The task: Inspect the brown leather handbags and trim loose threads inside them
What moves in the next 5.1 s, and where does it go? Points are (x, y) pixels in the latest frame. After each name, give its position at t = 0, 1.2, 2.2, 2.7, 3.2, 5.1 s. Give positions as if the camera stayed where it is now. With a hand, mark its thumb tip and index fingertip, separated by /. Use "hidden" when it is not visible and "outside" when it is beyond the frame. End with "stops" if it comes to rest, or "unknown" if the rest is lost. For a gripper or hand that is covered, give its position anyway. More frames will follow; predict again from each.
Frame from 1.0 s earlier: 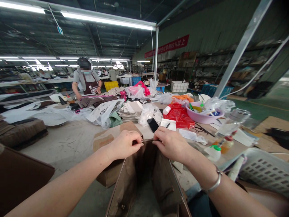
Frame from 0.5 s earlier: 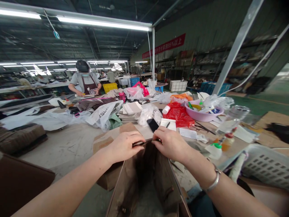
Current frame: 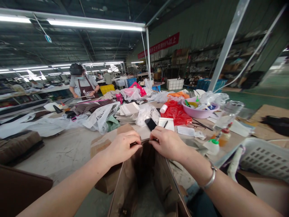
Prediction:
brown leather handbag: (147, 181) (152, 179) (147, 178) (147, 177) (145, 181) (168, 184)
left hand: (140, 145)/(140, 147) (139, 144)/(140, 147) (141, 147)/(140, 146) (139, 145)/(132, 152) unknown
right hand: (153, 141)/(153, 141) (150, 147)/(150, 143) (150, 140)/(153, 143) (149, 140)/(153, 143) (150, 139)/(152, 143) outside

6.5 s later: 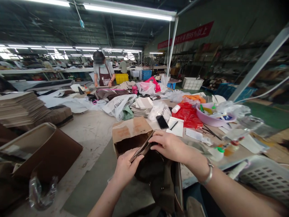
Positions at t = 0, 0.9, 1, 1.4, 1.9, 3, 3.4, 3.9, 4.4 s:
brown leather handbag: (156, 175) (161, 170) (160, 170) (161, 171) (160, 170) (155, 166) (153, 164) stops
left hand: (141, 156)/(144, 150) (141, 156)/(142, 149) (140, 155)/(141, 149) (141, 154)/(141, 149) (140, 155)/(141, 147) (136, 152)/(137, 145) (150, 141)/(149, 138) (155, 139)/(148, 134) (155, 131)/(148, 135)
right hand: (153, 147)/(148, 144) (156, 148)/(153, 142) (156, 148)/(155, 144) (154, 140)/(155, 140) (153, 138)/(152, 140) (155, 133)/(156, 135) (155, 133)/(155, 133) (177, 134)/(175, 129) (189, 186)/(194, 158)

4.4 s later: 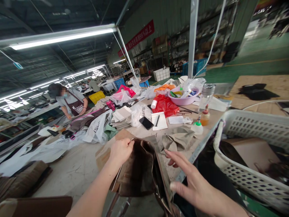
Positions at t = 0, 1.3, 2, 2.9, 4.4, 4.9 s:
brown leather handbag: (142, 174) (152, 169) (155, 166) (151, 167) (150, 166) (148, 170)
left hand: (132, 141)/(129, 148) (143, 187)/(149, 168) (155, 152)/(153, 145) (149, 142)/(146, 146) (149, 143)/(146, 146) (149, 148)/(141, 148)
right hand: (173, 183)/(169, 152) (170, 145)/(165, 135) (167, 143)/(164, 143) (167, 147)/(161, 130) (157, 151)/(155, 138) (155, 143)/(160, 146)

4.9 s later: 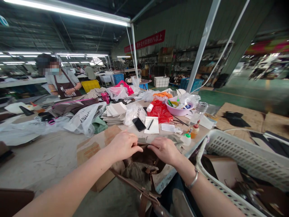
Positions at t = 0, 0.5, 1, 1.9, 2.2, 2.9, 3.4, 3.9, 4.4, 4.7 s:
brown leather handbag: (138, 172) (138, 172) (137, 173) (139, 177) (130, 192) (139, 194) (137, 193) (140, 191) (137, 190) (143, 191)
left hand: (143, 150)/(135, 149) (134, 145)/(133, 148) (133, 143)/(131, 146) (127, 168)/(119, 179) (119, 168)/(115, 166) (136, 154)/(132, 155) (135, 150)/(131, 153) (134, 149)/(131, 152) (115, 159)/(127, 142) (123, 161)/(131, 145)
right hand: (150, 146)/(154, 150) (149, 148)/(155, 153) (148, 149)/(150, 151) (145, 143)/(150, 145) (147, 152)/(151, 156) (150, 161)/(154, 166) (139, 161)/(145, 159) (139, 152)/(146, 159) (142, 152)/(147, 156) (145, 152)/(150, 156)

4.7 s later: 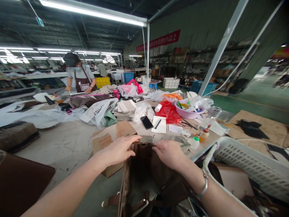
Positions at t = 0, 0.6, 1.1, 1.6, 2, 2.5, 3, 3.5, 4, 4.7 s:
left hand: (134, 152)/(142, 139) (143, 145)/(142, 147) (137, 148)/(140, 142) (142, 147)/(142, 145) (142, 144)/(142, 147) (143, 151)/(141, 155) (139, 146)/(138, 146) (142, 148)/(141, 144) (141, 145)/(141, 146) (141, 144)/(140, 146)
right hand: (155, 147)/(158, 152) (153, 155)/(154, 141) (152, 144)/(154, 147) (153, 144)/(155, 147) (153, 144)/(154, 146) (154, 145)/(153, 147) (150, 146)/(152, 148) stops

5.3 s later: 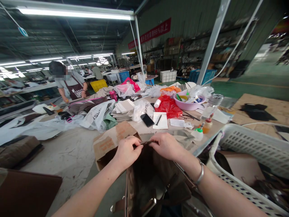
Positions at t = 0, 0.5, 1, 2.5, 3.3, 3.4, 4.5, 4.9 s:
brown leather handbag: (154, 181) (155, 180) (156, 179) (153, 179) (153, 177) (151, 177) (152, 175) (148, 175)
left hand: (141, 145)/(140, 149) (140, 144)/(140, 148) (139, 143)/(139, 146) (140, 147)/(141, 149) (136, 142)/(136, 144) (135, 141)/(136, 144) (135, 141)/(136, 143) (138, 146)/(132, 133)
right hand: (152, 143)/(151, 145) (151, 143)/(152, 145) (146, 151)/(146, 140) (146, 143)/(147, 144) (145, 151)/(145, 142) (143, 149)/(144, 140) (140, 149)/(140, 140) (141, 142)/(142, 143)

